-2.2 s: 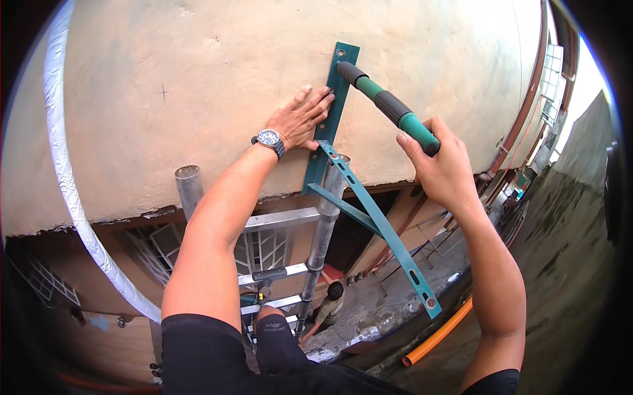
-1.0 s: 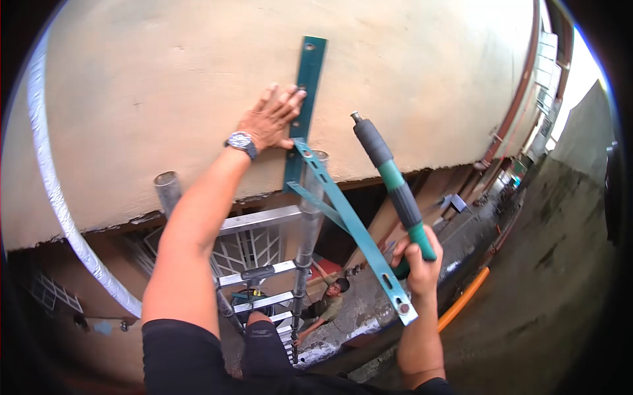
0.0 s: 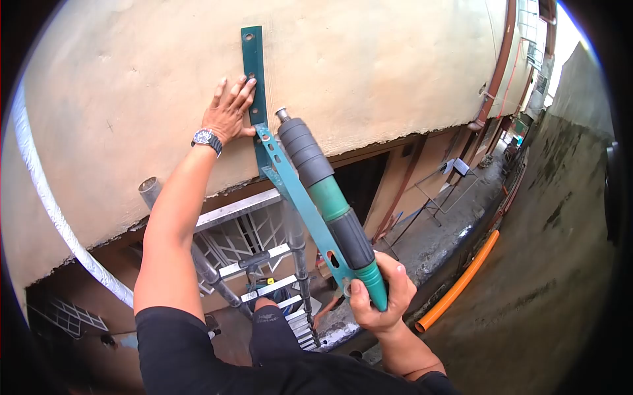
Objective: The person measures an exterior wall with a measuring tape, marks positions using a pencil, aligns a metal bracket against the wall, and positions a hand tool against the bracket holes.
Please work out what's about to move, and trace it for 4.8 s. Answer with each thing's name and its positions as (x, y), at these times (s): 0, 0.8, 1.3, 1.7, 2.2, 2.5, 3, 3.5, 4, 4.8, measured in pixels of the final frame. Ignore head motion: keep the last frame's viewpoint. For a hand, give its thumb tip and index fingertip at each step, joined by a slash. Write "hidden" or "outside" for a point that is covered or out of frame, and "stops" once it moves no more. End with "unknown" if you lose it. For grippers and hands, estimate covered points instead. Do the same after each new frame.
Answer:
teal metal L-shaped bracket: (283, 168) (281, 160) (284, 153) (279, 145) (283, 163) (286, 159) (285, 165) (286, 166) (287, 165) (288, 157)
green and black nail gun: (334, 207) (387, 170) (393, 167) (383, 165) (385, 158) (382, 163) (365, 173) (368, 174) (365, 173) (297, 119)
left hand: (256, 130)/(253, 88) (257, 130)/(256, 89) (358, 44)/(369, 55) (347, 40)/(359, 55) (252, 91)/(250, 64) (254, 132)/(260, 90) stops
right hand: (355, 280)/(376, 255) (397, 252)/(401, 225) (402, 244)/(409, 218) (404, 242)/(408, 215) (410, 246)/(406, 217) (407, 251)/(403, 220) (389, 266)/(393, 230) (392, 264)/(395, 228) (391, 259)/(395, 224) (342, 176)/(351, 141)

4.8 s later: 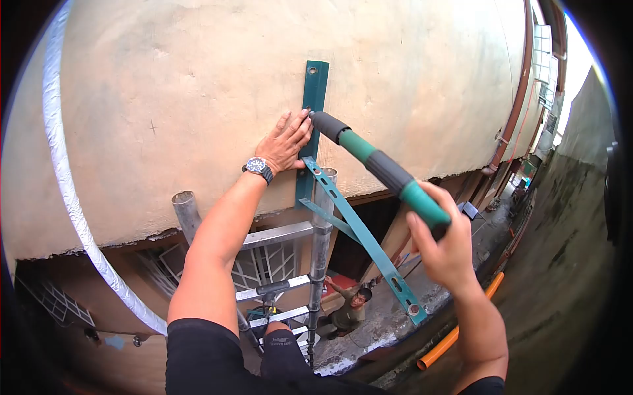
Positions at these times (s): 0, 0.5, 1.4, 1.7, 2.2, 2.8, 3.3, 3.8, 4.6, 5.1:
teal metal L-shaped bracket: (332, 193) (332, 191) (331, 184) (331, 187) (334, 198) (333, 196) (374, 230) (334, 194) stops
green and black nail gun: (378, 163) (360, 88) (365, 66) (428, 143) (457, 213) (443, 201) (423, 202) (429, 202) (432, 202) (424, 201)
left hand: (305, 164)/(309, 126) (304, 163)/(310, 124) (301, 166)/(307, 126) (303, 164)/(309, 126) (305, 165)/(312, 125) (314, 154)/(315, 122) (404, 79)/(406, 86) (301, 141)/(307, 109) (303, 162)/(310, 130) (300, 162)/(310, 129)
right hand: (412, 218)/(421, 188) (388, 123)/(403, 115) (398, 92)/(420, 95) (450, 203)/(462, 199) (436, 277)/(461, 263) (418, 279)/(449, 264) stops

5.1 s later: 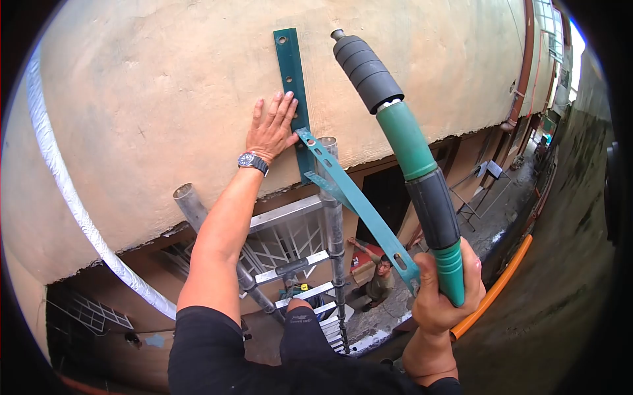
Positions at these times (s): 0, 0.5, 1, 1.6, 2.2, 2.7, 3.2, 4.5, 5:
teal metal L-shaped bracket: (330, 166) (330, 166) (330, 166) (328, 158) (322, 150) (334, 164) (326, 165) (322, 161) (309, 151)
green and black nail gun: (416, 161) (415, 164) (366, 97) (307, 44) (293, 35) (441, 180) (448, 183) (452, 169) (437, 176)
left hand: (295, 136)/(296, 99) (295, 136)/(296, 100) (297, 136)/(294, 100) (295, 135)/(293, 102) (295, 136)/(292, 102) (296, 137)/(295, 102) (296, 136)/(296, 100) (422, 32)/(430, 47) (354, 123)/(322, 92)
right hand: (414, 256)/(453, 239) (411, 257)/(453, 237) (406, 162)/(425, 142) (342, 72)/(362, 56) (327, 54)/(345, 44) (460, 255)/(480, 243) (426, 265)/(457, 254) (437, 250)/(462, 240) (428, 259)/(461, 245)

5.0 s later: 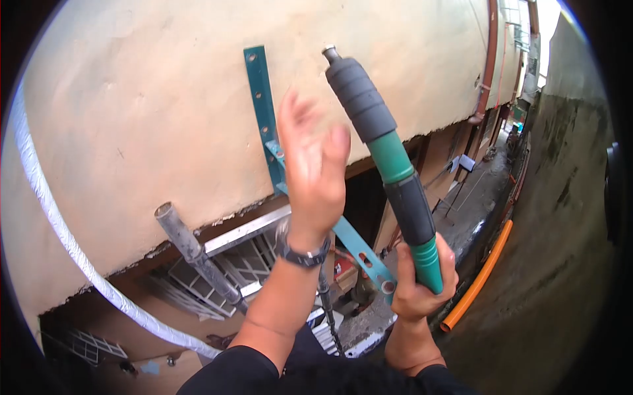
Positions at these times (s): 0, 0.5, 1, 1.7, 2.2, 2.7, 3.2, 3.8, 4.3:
teal metal L-shaped bracket: (279, 160) (306, 189) (335, 215) (336, 224) (274, 211) (254, 198) (256, 193) stops
green and black nail gun: (397, 170) (388, 187) (388, 174) (383, 184) (313, 244) (358, 207) (288, 203) (232, 187) (227, 194)
left hand: (315, 130)/(287, 105) (325, 206)/(301, 184) (289, 142)/(282, 117) (318, 64)/(325, 68) (326, 240)/(331, 244) (271, 262)/(287, 257) (221, 169)/(233, 168) (198, 128)/(203, 134) (182, 134)/(192, 136)
right hand: (399, 245)/(427, 228) (386, 268)/(419, 242) (383, 255)/(421, 232) (391, 248)/(415, 226) (346, 291)/(359, 274) (368, 252)/(379, 238) (310, 251)/(321, 228) (253, 229)/(260, 211) (251, 246)/(257, 226)

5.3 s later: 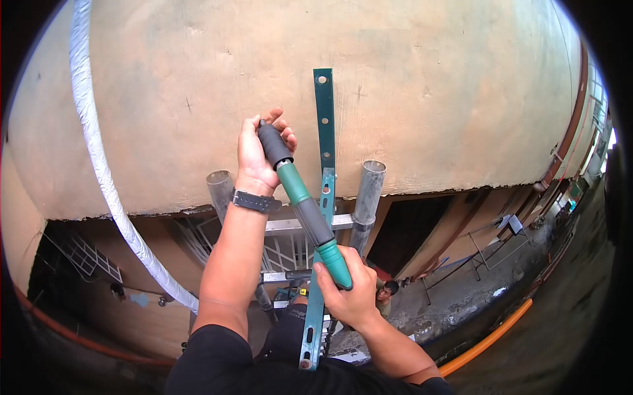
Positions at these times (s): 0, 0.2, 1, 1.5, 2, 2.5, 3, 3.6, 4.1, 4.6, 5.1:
teal metal L-shaped bracket: (327, 202) (327, 202) (345, 201) (365, 204) (404, 183) (410, 170) (395, 170) (398, 167) (389, 159) stops
green and black nail gun: (303, 201) (317, 210) (335, 253) (398, 229) (479, 176) (478, 159) (472, 158) (475, 159) (463, 155) (473, 63) (447, 12)
left hand: (256, 117)/(278, 111) (262, 123)/(288, 118) (328, 110)/(332, 69) (344, 49)/(342, 36) (360, 23)/(366, 10) (366, 33)/(373, 8) (351, 122)/(358, 88) stops
right hand: (317, 267)/(327, 251) (326, 280)/(337, 262) (353, 316)/(347, 293) (399, 304)/(395, 277) (468, 259)/(458, 229) (470, 248)/(459, 217) (461, 252)/(452, 218) (465, 245)/(456, 217) (494, 246)/(469, 211) (519, 124)/(536, 123) (495, 49)/(509, 43)

